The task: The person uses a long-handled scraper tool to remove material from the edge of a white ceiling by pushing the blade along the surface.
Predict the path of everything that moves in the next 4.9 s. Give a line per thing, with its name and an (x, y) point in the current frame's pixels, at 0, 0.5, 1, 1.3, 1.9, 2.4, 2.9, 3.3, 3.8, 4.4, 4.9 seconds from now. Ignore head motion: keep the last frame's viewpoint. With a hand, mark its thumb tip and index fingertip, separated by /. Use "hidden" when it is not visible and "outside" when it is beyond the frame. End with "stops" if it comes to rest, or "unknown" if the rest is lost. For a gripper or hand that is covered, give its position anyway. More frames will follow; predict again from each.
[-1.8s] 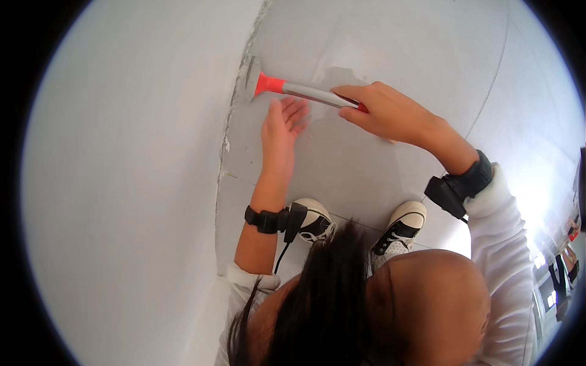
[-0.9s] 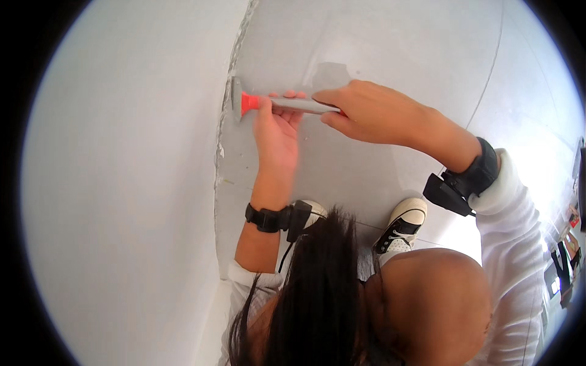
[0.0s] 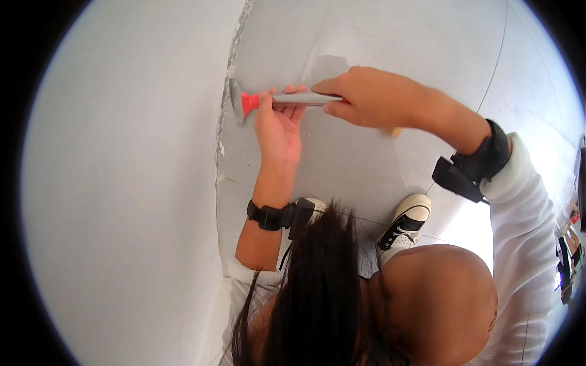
red and silver scraper: (297, 99) (297, 111) (292, 107) (293, 107) (292, 114) (294, 109) (320, 104) (333, 101) (368, 103) (357, 46) (322, 71)
left hand: (263, 92)/(276, 89) (262, 103)/(279, 101) (257, 99)/(271, 97) (260, 99)/(275, 97) (258, 101)/(273, 99) (259, 98)/(274, 96) (278, 78)/(293, 78) (279, 61)/(295, 62) (306, 58)/(326, 62) (290, 74)/(314, 79) (270, 59)/(298, 59)
right hand: (333, 109)/(330, 99) (333, 121)/(329, 113) (325, 122)/(322, 108) (327, 117)/(323, 106) (325, 132)/(326, 121) (327, 122)/(323, 108) (362, 133)/(358, 120) (392, 167)/(385, 135) (436, 173)/(429, 141) (428, 111)/(422, 73) (392, 124)/(380, 90)

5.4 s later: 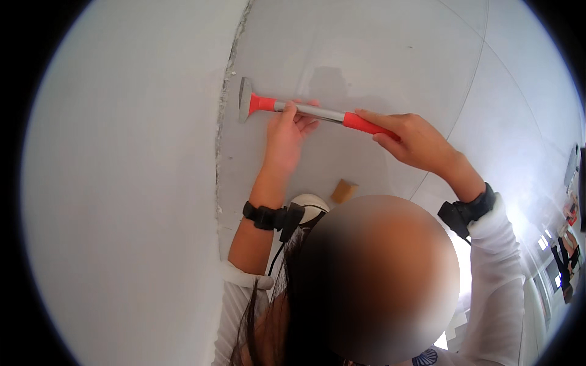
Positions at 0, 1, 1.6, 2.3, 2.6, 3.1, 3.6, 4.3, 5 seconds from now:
red and silver scraper: (319, 113) (295, 119) (300, 121) (287, 116) (286, 110) (284, 115) (306, 77) (312, 62) (317, 61)
small tan sponge block: (344, 191) (344, 191) (344, 191) (344, 191) (344, 191) (344, 191) (344, 191) (237, 156) hidden
left hand: (287, 100)/(300, 100) (265, 110)/(272, 109) (275, 120)/(285, 120) (257, 114)/(266, 113) (253, 109)/(264, 108) (252, 118)/(262, 115) (330, 181)/(314, 172) (258, 163)/(253, 155) (295, 57)/(304, 67)
right hand: (377, 137)/(356, 108) (348, 134)/(326, 113) (346, 129)/(323, 110) (339, 121)/(319, 106) (340, 113)/(317, 98) (336, 112)/(313, 100) (359, 90)/(340, 72) (364, 72)/(360, 63) (376, 64)/(365, 54)

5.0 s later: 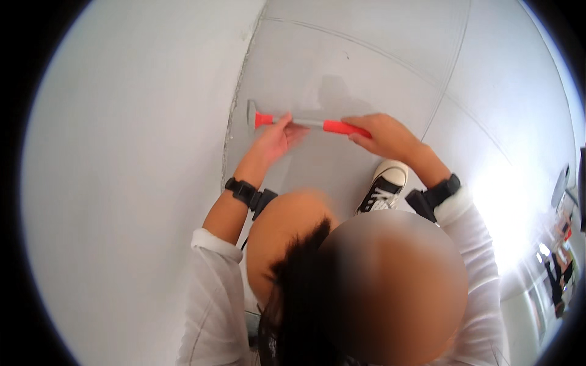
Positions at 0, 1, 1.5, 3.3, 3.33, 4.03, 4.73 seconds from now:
left hand: (289, 112)/(297, 118) (281, 113)/(291, 117) (291, 117)/(302, 123) (277, 120)/(290, 122) stops
right hand: (353, 136)/(346, 122) (347, 132)/(333, 114) (355, 131)/(342, 114) (344, 124)/(330, 112) (344, 123)/(330, 111) (343, 123)/(328, 110) (343, 125)/(330, 114)

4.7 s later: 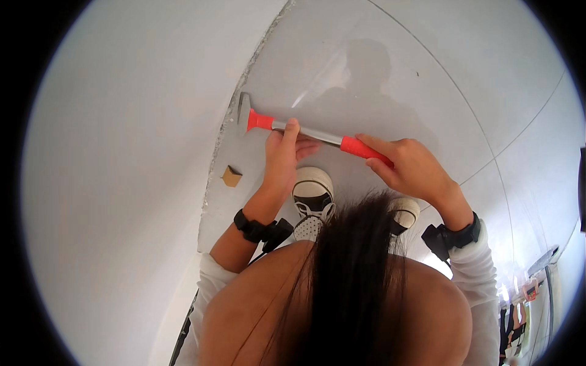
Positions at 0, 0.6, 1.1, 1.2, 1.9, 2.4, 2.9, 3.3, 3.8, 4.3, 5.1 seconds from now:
red and silver scraper: (316, 135) (337, 112) (333, 120) (336, 115) (342, 108) (354, 109) (348, 95) (346, 104) (355, 112) (351, 101) (372, 65)
left hand: (294, 117)/(309, 125) (320, 92)/(330, 102) (313, 98)/(324, 110) (318, 91)/(329, 104) (319, 83)/(334, 97) (327, 77)/(341, 92) (318, 71)/(335, 84) (322, 80)/(336, 90) (330, 88)/(344, 101) (326, 75)/(338, 88) (341, 38)/(357, 61)
right hand: (374, 161)/(363, 139) (390, 160)/(383, 130) (384, 159)/(379, 134) (388, 156)/(383, 130) (396, 152)/(391, 126) (405, 152)/(401, 126) (405, 137)/(399, 112) (404, 143)/(399, 118) (409, 152)/(405, 128) (401, 148)/(399, 123) (427, 112)/(422, 92)

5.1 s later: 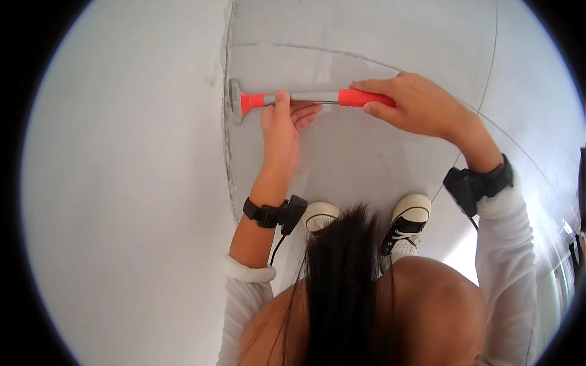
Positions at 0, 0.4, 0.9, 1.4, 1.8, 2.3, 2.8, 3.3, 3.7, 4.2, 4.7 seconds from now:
red and silver scraper: (311, 97) (314, 89) (313, 93) (316, 103) (321, 108) (318, 90) (314, 86) (311, 80) (315, 82) (307, 68) (315, 89)
left hand: (278, 89)/(304, 98) (285, 78)/(309, 85) (284, 85)/(309, 92) (284, 91)/(308, 98) (285, 95)/(300, 99) (284, 82)/(309, 87) (278, 81)/(303, 84) (279, 71)/(305, 76) (278, 73)/(303, 75) (273, 64)/(298, 66) (283, 75)/(305, 80)
right hand: (374, 111)/(365, 95) (378, 95)/(366, 79) (381, 104)/(363, 84) (377, 118)/(368, 104) (375, 127)/(368, 110) (375, 101)/(369, 86) (372, 96)/(371, 83) (369, 91)/(369, 83) (370, 99)/(371, 88) (366, 80)/(370, 66) (365, 111)/(368, 96)

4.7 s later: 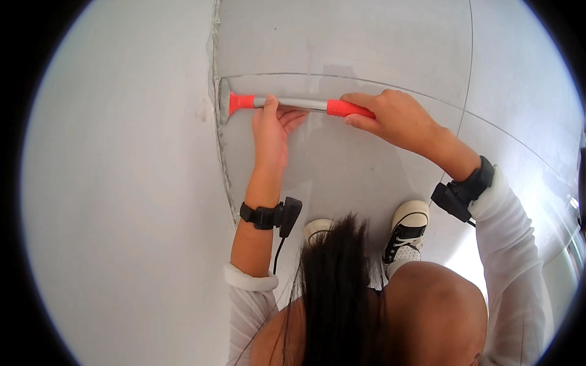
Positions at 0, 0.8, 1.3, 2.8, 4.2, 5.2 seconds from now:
red and silver scraper: (300, 104) (294, 80) (289, 78) (292, 81) (296, 89) (276, 62)
left hand: (269, 94)/(291, 97) (260, 80)/(287, 78) (257, 78)/(283, 76) (259, 81)/(284, 79) (260, 87)/(283, 86) (245, 73)/(268, 64)
right hand: (351, 120)/(352, 106) (354, 78)/(352, 67) (345, 74)/(344, 61) (349, 76)/(352, 68) (345, 94)/(355, 86) (333, 58)/(358, 50)

